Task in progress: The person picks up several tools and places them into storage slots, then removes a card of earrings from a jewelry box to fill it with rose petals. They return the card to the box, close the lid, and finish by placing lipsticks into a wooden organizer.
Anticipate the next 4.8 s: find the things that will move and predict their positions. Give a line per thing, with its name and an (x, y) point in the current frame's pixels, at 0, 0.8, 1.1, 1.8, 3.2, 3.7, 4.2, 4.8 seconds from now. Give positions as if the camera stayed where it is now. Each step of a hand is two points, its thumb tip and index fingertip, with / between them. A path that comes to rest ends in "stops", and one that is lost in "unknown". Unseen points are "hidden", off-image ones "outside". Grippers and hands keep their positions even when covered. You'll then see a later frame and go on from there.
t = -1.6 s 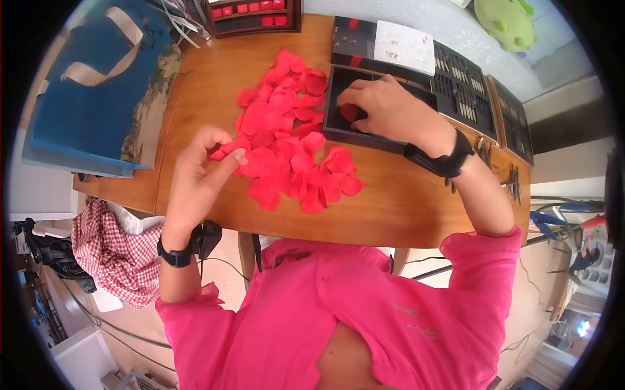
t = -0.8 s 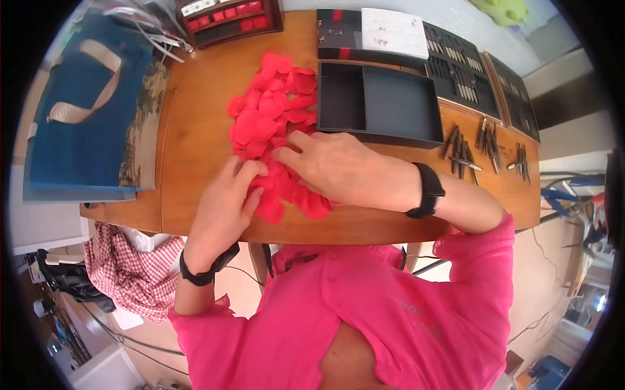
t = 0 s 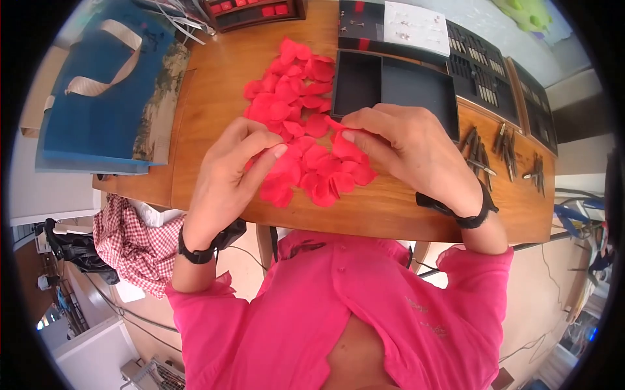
left hand: (279, 152)/(277, 142) (265, 92)/(256, 71) (272, 80)/(263, 70) (289, 23)/(284, 27) (275, 90)/(273, 82) (257, 101)/(270, 75) (275, 99)/(276, 87) (253, 71)/(260, 60)
right hand: (356, 136)/(358, 127) (361, 153)/(352, 141) (350, 174)/(347, 161) (349, 193)/(358, 183) (363, 234)/(360, 211) (365, 231)/(363, 207) stops

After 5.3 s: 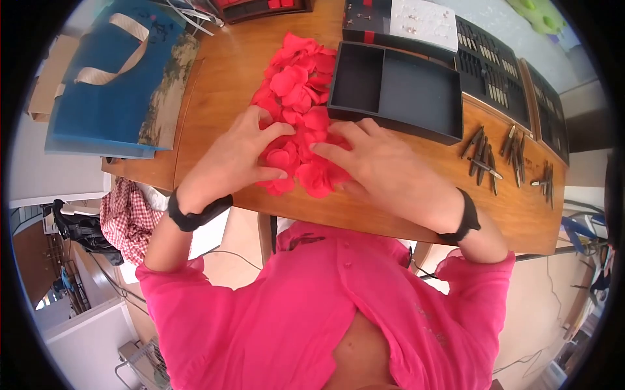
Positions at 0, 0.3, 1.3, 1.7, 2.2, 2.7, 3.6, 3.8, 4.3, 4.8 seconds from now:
left hand: (276, 162)/(290, 130) (267, 144)/(272, 127) (301, 99)/(309, 71) (283, 75)/(272, 65) (286, 62)/(279, 57) (307, 57)/(313, 38) (295, 27)/(289, 29) (298, 33)/(290, 31) (335, 120)/(342, 89) (337, 107)/(335, 93)
right hand: (348, 175)/(330, 151) (346, 161)/(330, 142) (342, 161)/(334, 134) (348, 180)/(339, 152) (349, 194)/(352, 169) (347, 198)/(353, 175) (354, 201)/(359, 180) (353, 200)/(356, 178) (461, 122)/(464, 92) (456, 103)/(464, 94)

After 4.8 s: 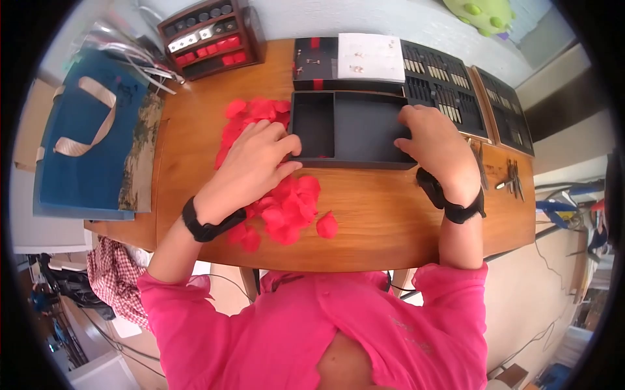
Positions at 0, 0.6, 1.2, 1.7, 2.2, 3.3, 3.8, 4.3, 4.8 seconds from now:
smooth black lipstick: hidden hidden hidden hidden hidden hidden hidden (174, 28) (170, 146)
smooth black lipstick: hidden hidden hidden hidden hidden hidden hidden (165, 37) (164, 100)
left hand: (293, 165)/(289, 153) (294, 160)/(288, 147) (229, 83)/(218, 57) (180, 32)/(167, 20) (182, 30)/(171, 23) (181, 33)/(169, 23) (188, 32)/(180, 16) (166, 44)/(158, 31) (163, 158)/(157, 144)
right hand: (405, 138)/(411, 128) (392, 127)/(409, 124) (394, 119)/(405, 116) (394, 126)/(399, 113) (391, 130)/(395, 116) (391, 131)/(396, 117) (389, 130)/(396, 116) (389, 129)/(396, 115) (385, 129)/(390, 115)

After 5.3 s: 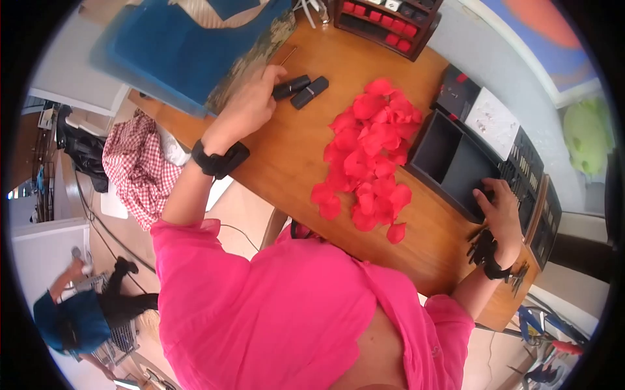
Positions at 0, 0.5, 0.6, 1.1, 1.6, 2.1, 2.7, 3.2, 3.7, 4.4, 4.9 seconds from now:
smooth black lipstick: (310, 93) (319, 92) (320, 98) (321, 104) (321, 104) (321, 104) (321, 104) (313, 101) (316, 73) (318, 90) (319, 103)
smooth black lipstick: (291, 87) (302, 94) (305, 96) (295, 92) (295, 92) (295, 92) (295, 92) (309, 90) (309, 62) hidden hidden
white lipstick: hidden hidden hidden outside outside (348, 19) (326, 94) (345, 75) (345, 75) (341, 80) (341, 93)
white lipstick: hidden hidden hidden hidden outside (320, 27) (313, 78) stops
left hand: (276, 95)/(285, 73) (318, 118)/(317, 100) (322, 107)/(324, 88) (355, 6)/outside outside (325, 32)/(331, 16) (303, 112)/(319, 85) (304, 108)/(318, 81) (323, 71)/(311, 47) (354, 94)/(347, 64) (402, 58)/(404, 26)

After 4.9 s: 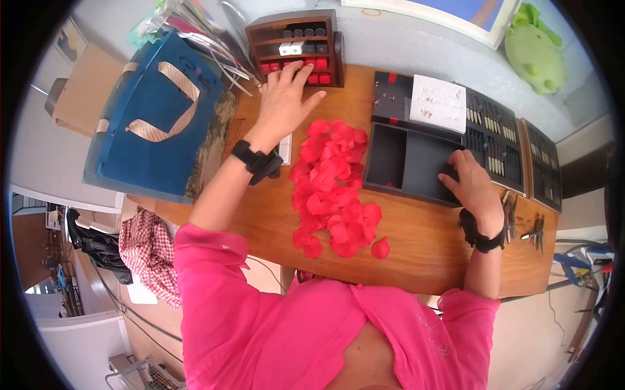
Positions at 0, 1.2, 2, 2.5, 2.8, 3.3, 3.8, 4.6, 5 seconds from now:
red lipstick with silver band: hidden hidden hidden (319, 67) (310, 101) (305, 114) (305, 114) (256, 143) (239, 141)
red lipstick with silver band: hidden hidden hidden hidden hidden (272, 152) (259, 175) (256, 186) (260, 186)
left hand: (319, 94)/(308, 66) (320, 72)/(324, 61) (316, 72)/(322, 60) (308, 79)/(315, 65) (299, 106)/(304, 93) (258, 136)/(257, 132) (243, 165)/(240, 155) (252, 189)/(243, 162) (257, 195)/(247, 166)
right hand: (446, 176)/(455, 164) (445, 176)/(456, 164) (445, 175)/(457, 163) (444, 174)/(456, 162) (443, 172)/(454, 162) (445, 174)/(453, 164) (340, 142)/(343, 123) (281, 131)/(270, 127) (293, 105)/(293, 95)

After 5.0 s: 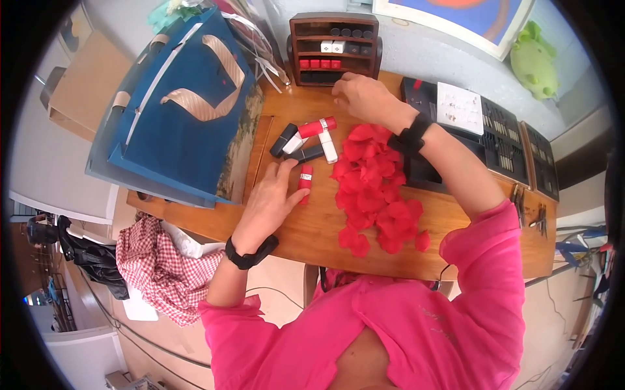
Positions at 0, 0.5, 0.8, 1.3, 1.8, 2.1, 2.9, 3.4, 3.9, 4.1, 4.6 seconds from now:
white lipstick: (328, 145) (328, 145) (328, 145) (328, 145) (328, 145) (328, 145) hidden hidden hidden (327, 165) (331, 172)
red lipstick with silver band: (317, 127) (317, 127) (317, 127) (317, 127) (317, 127) (317, 127) (317, 127) (317, 127) (300, 131) (309, 137) (319, 137)
red lipstick with silver band: (305, 183) (306, 169) (302, 176) (302, 176) (302, 176) (302, 176) (302, 176) (302, 176) (300, 185) (300, 174) (312, 169)
pair of textured black lipsticks: hidden hidden hidden hidden (339, 79) (332, 86) (307, 113) (299, 149) (305, 152) (300, 149) (306, 148)
left hand: (302, 193)/(293, 161) (303, 170)/(289, 145) (283, 110)/(266, 100) (278, 117)/(273, 112) (277, 116)/(274, 112) (274, 115)/(273, 111) (274, 116)/(274, 113) (302, 160)/(286, 141) (307, 185)/(284, 125) (304, 176)/(291, 124) (307, 179)/(299, 126)
right hand: (338, 102)/(337, 93) (316, 115)/(317, 102) (292, 118)/(306, 82) (313, 110)/(334, 76) (338, 84)/(334, 77) (334, 81)/(332, 75) (327, 139)/(323, 130) (322, 177)/(318, 155) (322, 174)/(308, 123) (319, 167)/(307, 135) (323, 169)/(312, 142)

